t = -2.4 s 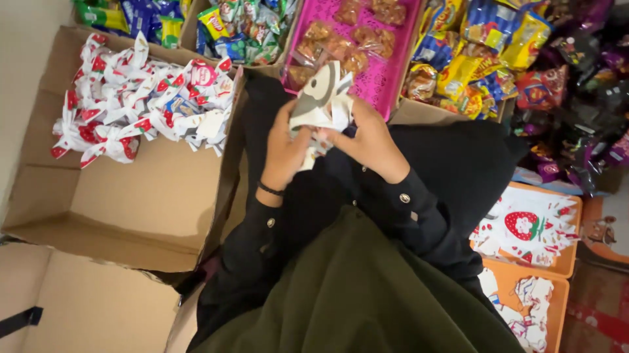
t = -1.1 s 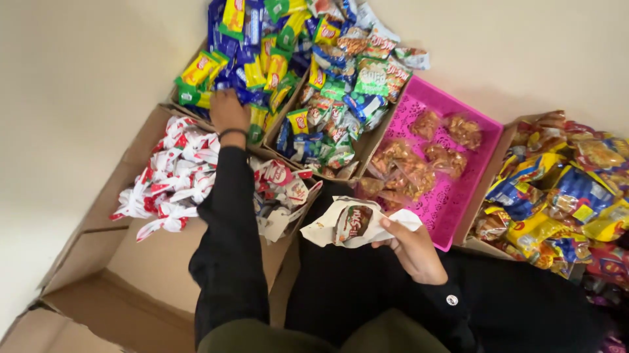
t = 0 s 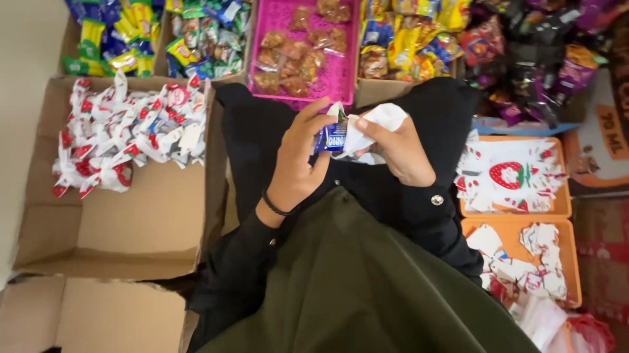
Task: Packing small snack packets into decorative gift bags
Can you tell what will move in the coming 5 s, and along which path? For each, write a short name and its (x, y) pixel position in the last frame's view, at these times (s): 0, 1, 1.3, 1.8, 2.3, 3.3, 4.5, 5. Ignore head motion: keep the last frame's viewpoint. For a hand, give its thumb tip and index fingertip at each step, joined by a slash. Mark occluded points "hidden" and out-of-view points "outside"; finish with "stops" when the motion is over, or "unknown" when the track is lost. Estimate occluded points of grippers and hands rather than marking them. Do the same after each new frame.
white penguin gift bag: (366, 131) (460, 156) (467, 161) (458, 147) (447, 143) (446, 161) stops
blue Oreo packet: (332, 136) (456, 152) (474, 157) hidden hidden hidden hidden hidden
left hand: (327, 142)/(336, 116) (426, 180)/(415, 108) (431, 170)/(442, 137) (450, 172)/(460, 128) (436, 159)/(438, 139) (450, 152)/(443, 139) (459, 148)/(461, 130) (442, 149)/(447, 142)
right hand: (355, 121)/(354, 120) (486, 149)/(487, 149) (510, 161)/(507, 173) (436, 170)/(469, 141) (430, 167)/(465, 139) (483, 156)/(481, 154) (486, 146)/(490, 145) (493, 148)/(497, 147)

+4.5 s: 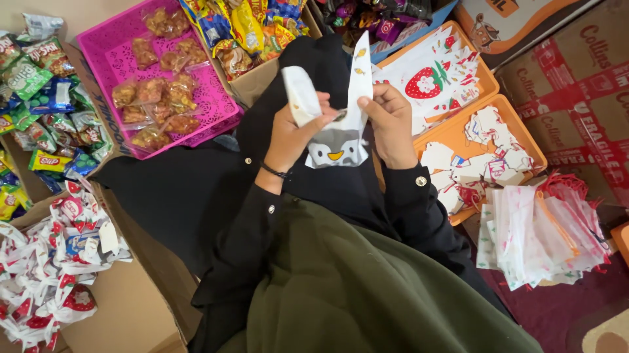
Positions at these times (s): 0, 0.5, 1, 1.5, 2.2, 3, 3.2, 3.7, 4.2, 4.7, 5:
white penguin gift bag: (335, 139) (337, 137) (345, 131) (332, 131) (337, 128) (342, 146) (359, 140) (341, 140) (345, 153) stops
white paper gift tag: hidden hidden hidden hidden hidden (369, 87) (372, 83) (377, 112) hidden hidden hidden
left hand: (333, 118)/(326, 96) (324, 122)/(324, 114) (325, 105)/(327, 100) (311, 104)/(314, 97) (321, 100)/(323, 97) (356, 131)/(358, 109) (379, 151)/(372, 115) (350, 118)/(351, 105) (360, 127)/(362, 122) (352, 121)/(358, 118) (335, 121)/(346, 100)
right hand: (358, 98)/(363, 94) (365, 97)/(369, 93) (462, 78)/(456, 74) (470, 146)/(473, 148) (508, 93)/(503, 93) (398, 83)/(392, 87) (387, 89)/(386, 92) (379, 117)/(380, 113) (363, 121)/(361, 117) (370, 119)/(368, 118) (367, 116)/(370, 113)

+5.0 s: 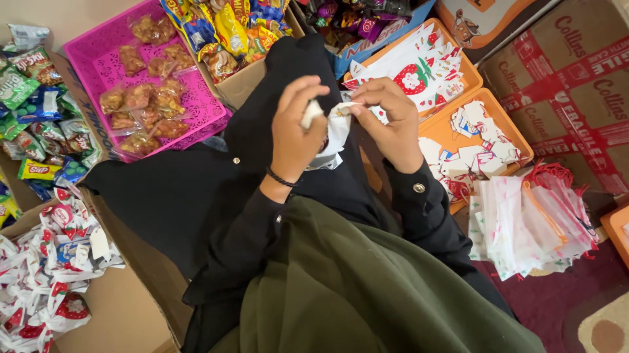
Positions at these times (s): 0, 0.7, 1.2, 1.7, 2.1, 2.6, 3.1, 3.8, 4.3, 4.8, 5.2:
white penguin gift bag: (329, 142) (323, 142) (318, 137) (325, 138) (331, 138) (320, 155) (311, 144) (329, 136) (303, 108) (295, 120) (139, 213)
white paper gift tag: hidden (339, 114) (330, 124) hidden hidden hidden hidden hidden hidden (305, 89) (112, 197)
left hand: (317, 113)/(327, 91) (317, 154)/(305, 109) (291, 101)/(301, 98) (296, 96)/(306, 92) (319, 103)/(329, 102) (322, 120)/(322, 117) (319, 119)/(324, 100) (325, 96)/(332, 87) (247, 78)/(262, 78) (297, 109)/(280, 86) (121, 219)/(102, 216)
right hand: (348, 106)/(351, 103) (368, 93)/(371, 95) (339, 118)/(338, 101) (357, 93)/(352, 93) (361, 93)/(355, 85) (357, 94)/(352, 70) (338, 107)/(328, 102) (342, 106)/(333, 98) (362, 100)/(351, 108) (319, 129)/(327, 117) (315, 126)/(327, 97)

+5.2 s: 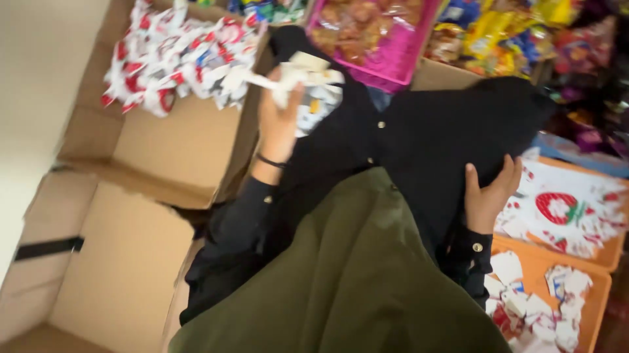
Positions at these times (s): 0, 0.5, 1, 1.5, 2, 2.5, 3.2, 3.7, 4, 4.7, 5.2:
white penguin gift bag: (310, 93) (180, 112) (173, 99) (180, 98) stops
white strawberry gift bag: (558, 208) (558, 208) (558, 208) (558, 208) (558, 208) (558, 208) (557, 207) (511, 179) (507, 140) (483, 134) (493, 128)
left hand: (299, 84)/(286, 68) (181, 114)/(171, 107) (171, 91)/(158, 93) (202, 75)/(160, 80) (337, 94)/(337, 83) (334, 96)/(334, 86) (332, 97)/(332, 86) (495, 139)/(516, 131) (494, 148)/(481, 130) (470, 123)/(469, 129) (463, 152)/(509, 128)
right hand: (473, 166)/(509, 156) (475, 166)/(511, 160) (475, 165)/(507, 158) (472, 161)/(508, 155) (476, 165)/(516, 159) (524, 222)/(543, 217) (568, 222)/(568, 232) (529, 197)/(551, 202) (474, 184)/(485, 186) (472, 165)/(484, 159) (444, 177)/(503, 141)

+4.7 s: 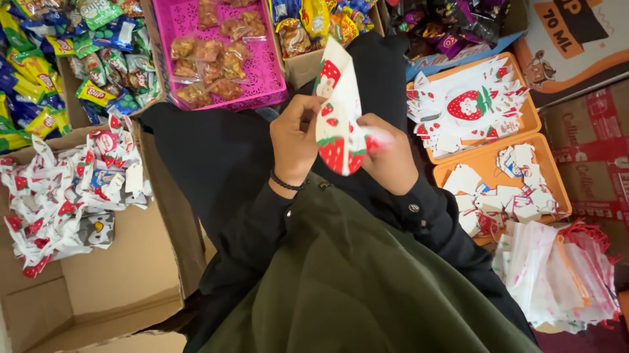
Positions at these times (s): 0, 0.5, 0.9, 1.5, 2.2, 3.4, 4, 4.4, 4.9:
white strawberry gift bag: (339, 108) (345, 98) (315, 120) (158, 81) (148, 86) (236, 91) (234, 77) (221, 73) (216, 77)
clear packet of brown crackers: (234, 60) (234, 60) (234, 60) (234, 60) (229, 60) hidden (229, 77) (218, 81) (207, 85)
left hand: (319, 109)/(320, 115) (336, 131)/(346, 97) (293, 138)/(317, 110) (169, 117)/(129, 68) (163, 103)/(96, 59) (234, 95)/(207, 24) (243, 141)/(227, 82) (227, 100)/(224, 93) (101, 69)/(106, 67)
right hand: (347, 139)/(352, 128) (336, 159)/(359, 102) (358, 114)/(339, 77) (263, 62)/(259, 52) (243, 58)/(248, 52) (237, 70)/(248, 8) (248, 54)/(248, 53) (209, 58)/(212, 69) (223, 45)/(218, 59)

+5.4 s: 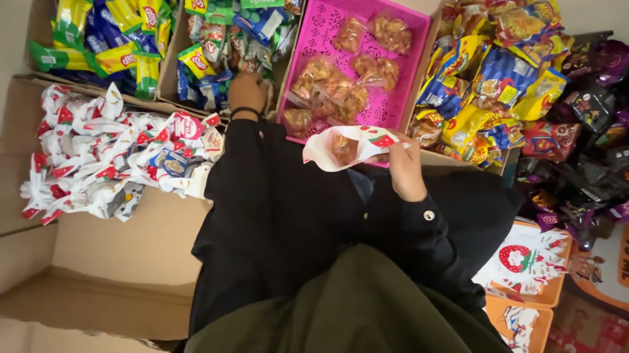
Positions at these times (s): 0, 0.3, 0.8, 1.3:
white strawberry gift bag: (349, 146) (350, 149) (357, 176) (345, 206)
clear packet of brown crackers: (342, 148) (349, 151) (353, 185) (347, 210)
white and green snack packet: (252, 65) (255, 77) (338, 179) (320, 204)
left hand: (266, 83)/(260, 79) (238, 77)/(234, 74) (298, 184)/(285, 159) (299, 203)/(296, 199)
right hand: (387, 137)/(375, 132) (389, 145)/(378, 135) (392, 160)/(383, 165) (373, 174)/(381, 207)

